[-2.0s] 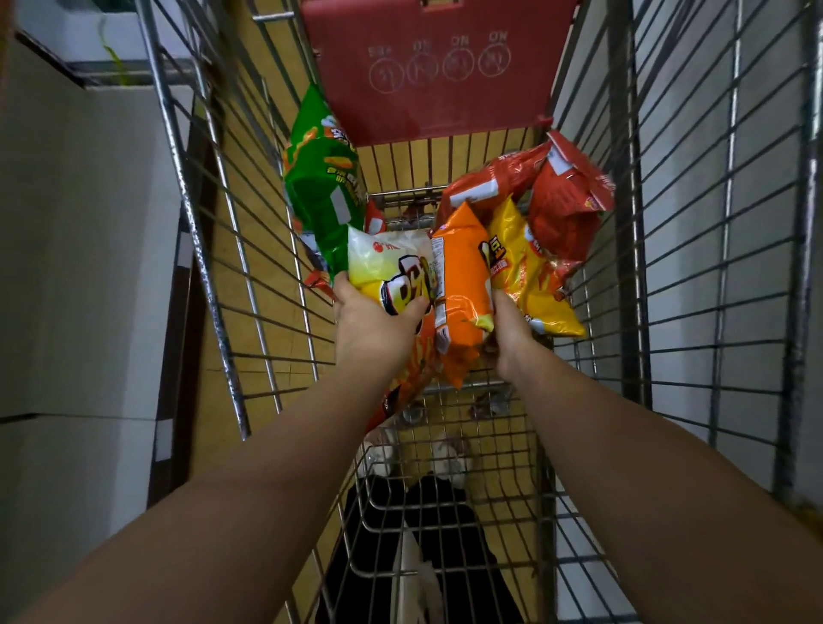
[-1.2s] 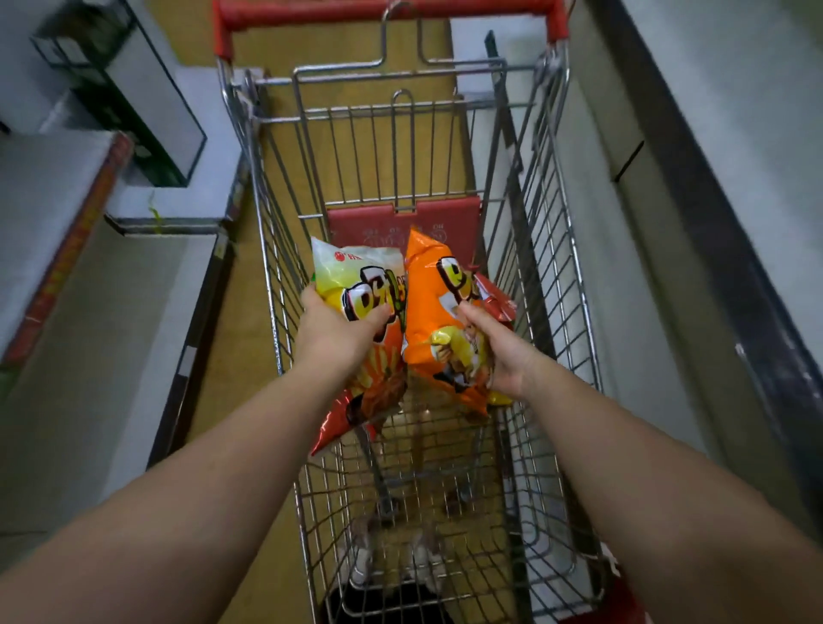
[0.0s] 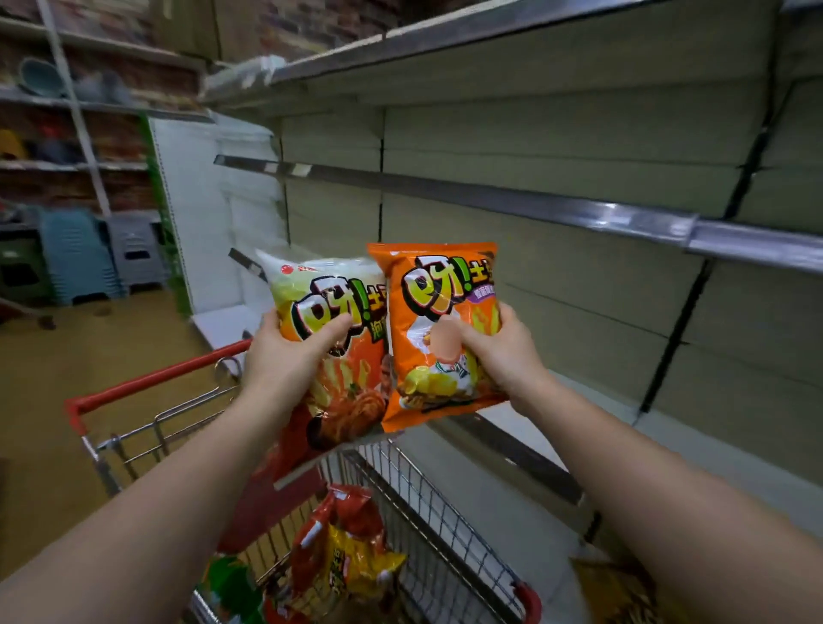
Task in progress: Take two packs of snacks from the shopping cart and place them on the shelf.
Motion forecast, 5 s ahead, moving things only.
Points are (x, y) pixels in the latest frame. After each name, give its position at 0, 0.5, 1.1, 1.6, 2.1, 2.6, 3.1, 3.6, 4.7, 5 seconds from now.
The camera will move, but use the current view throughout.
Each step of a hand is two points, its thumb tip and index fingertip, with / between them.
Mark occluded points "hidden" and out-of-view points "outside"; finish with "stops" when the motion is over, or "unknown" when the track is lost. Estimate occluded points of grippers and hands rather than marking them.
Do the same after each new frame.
orange snack bag: (440, 332) (804, 265) hidden hidden hidden hidden hidden hidden hidden hidden
white and red kimchi snack bag: (329, 360) (680, 292) outside hidden hidden hidden hidden hidden hidden outside
left hand: (357, 306)/(307, 300) (669, 206)/(601, 211) outside unknown
right hand: (443, 313)/(469, 299) outside unknown

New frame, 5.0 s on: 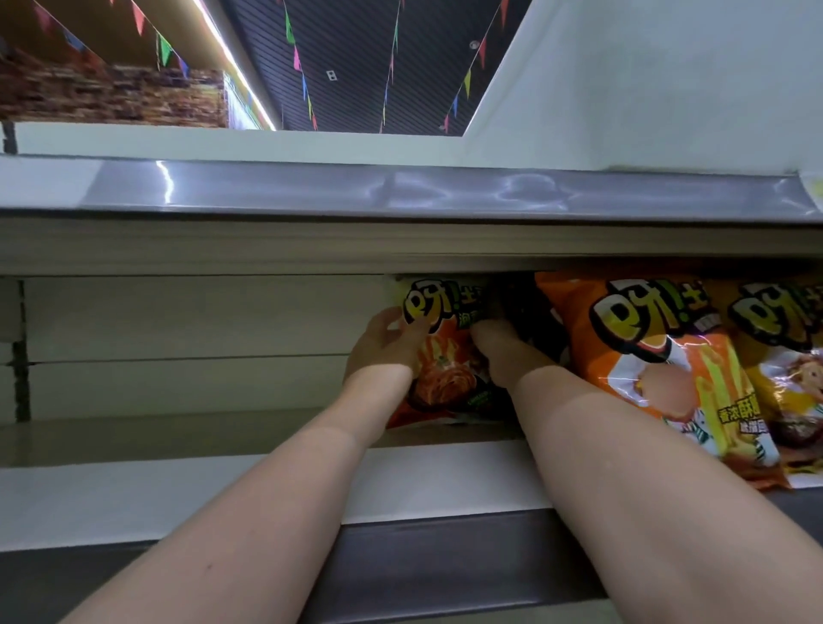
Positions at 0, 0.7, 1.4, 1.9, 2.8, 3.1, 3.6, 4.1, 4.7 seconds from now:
white and red kimchi snack bag: (445, 354) (434, 370) (363, 406) hidden hidden hidden hidden hidden hidden
left hand: (421, 310)/(401, 300) (352, 317)/(345, 299) outside unknown
right hand: (466, 331)/(459, 333) (399, 328)/(403, 318) outside unknown

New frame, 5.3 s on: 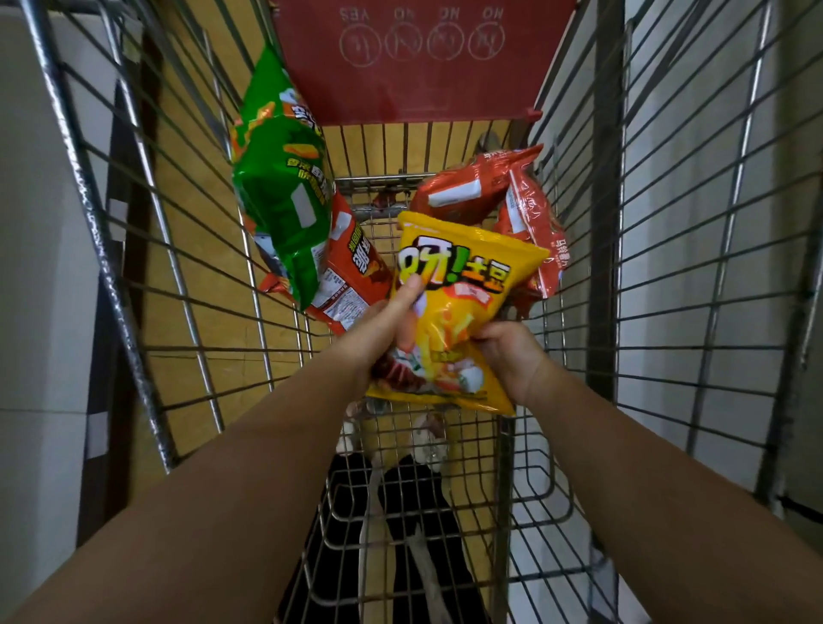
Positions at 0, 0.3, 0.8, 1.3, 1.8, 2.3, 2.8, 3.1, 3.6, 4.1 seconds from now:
yellow snack bag: (450, 315) (441, 321) (393, 324) (380, 352) (397, 360) (411, 369) (420, 322) (429, 229) hidden hidden
red Lay's chip bag: (535, 232) (535, 232) (495, 264) (467, 365) (472, 375) (487, 392) (530, 339) (614, 271) hidden hidden
left hand: (434, 275)/(433, 310) (437, 296)/(412, 318) (400, 302)/(344, 322) (390, 335)/(334, 343) (424, 334)/(362, 347) (420, 345)/(365, 348) (489, 301)/(365, 280) (481, 175)/(330, 182) unknown
right hand: (459, 329)/(439, 321) (499, 308)/(495, 300) (506, 299)/(523, 265) (507, 379)/(490, 365) (463, 386)/(504, 365) (464, 384)/(476, 383) (492, 327)/(507, 322) (566, 259)/(577, 245) unknown

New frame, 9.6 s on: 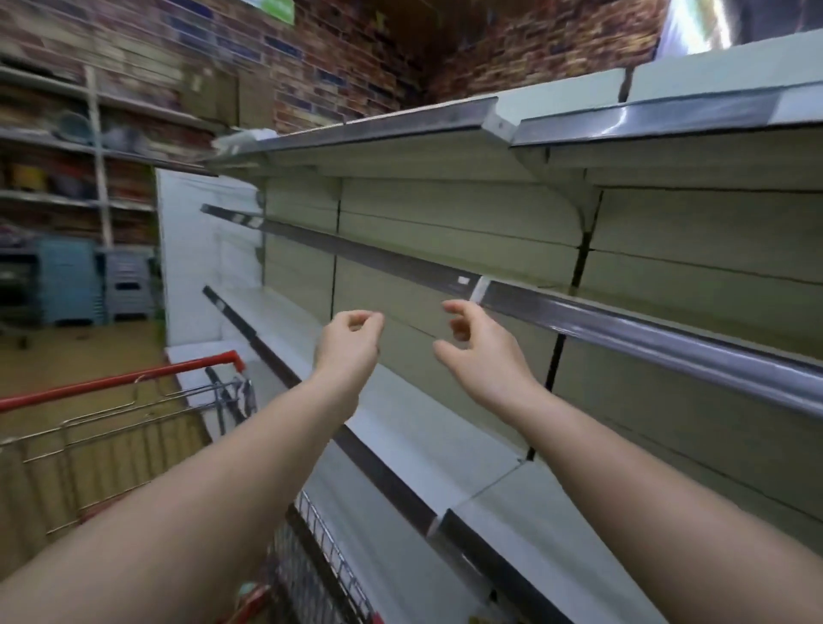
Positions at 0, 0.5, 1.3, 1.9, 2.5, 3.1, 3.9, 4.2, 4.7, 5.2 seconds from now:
red Lay's chip bag: hidden (220, 600) (220, 600) (220, 600) (217, 600) (195, 615) outside outside outside outside
green snack bag: hidden (89, 623) (89, 623) (89, 623) (89, 623) (89, 623) (103, 607) (188, 574) (248, 610) outside
left hand: (374, 309)/(376, 313) (190, 405)/(195, 407) (173, 557)/(183, 560) (181, 590)/(185, 592) (198, 593)/(197, 604) (212, 587)/outside (204, 615)/outside outside (199, 619)/outside outside
right hand: (436, 337)/(439, 297) (247, 416)/(263, 404) (225, 545)/(229, 547) (227, 578)/(231, 573) (208, 608)/(243, 597) (198, 616)/outside (120, 587)/(112, 567) (215, 557)/(211, 541) (264, 589)/(263, 573) outside/(255, 618)

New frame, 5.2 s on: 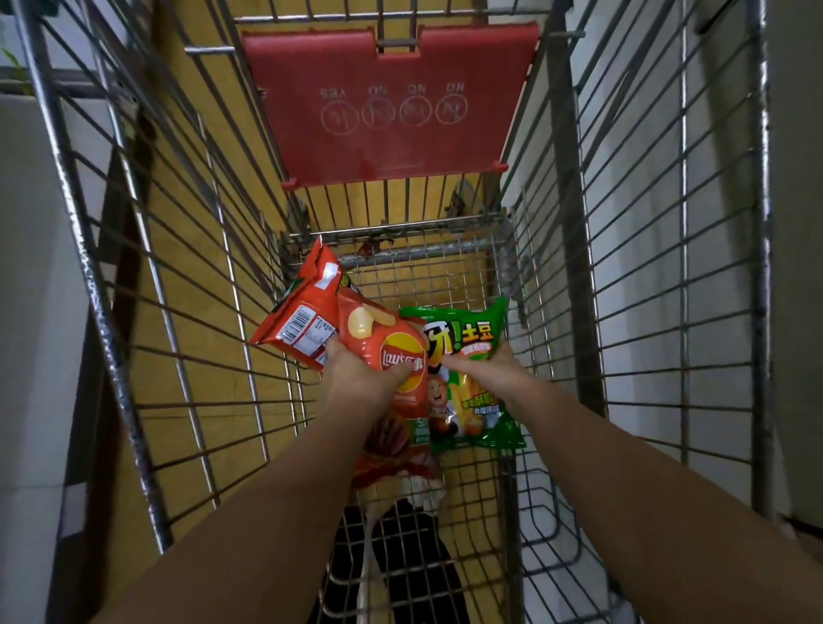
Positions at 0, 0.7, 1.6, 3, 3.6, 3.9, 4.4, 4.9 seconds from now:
red Lay's chip bag: (386, 386) (381, 346) hidden hidden hidden hidden hidden hidden
green snack bag: (465, 376) (473, 332) outside hidden hidden hidden hidden hidden
left hand: (412, 359)/(347, 338) (411, 321)/(340, 295) unknown
right hand: (433, 354)/(481, 343) (439, 328)/(474, 312) unknown

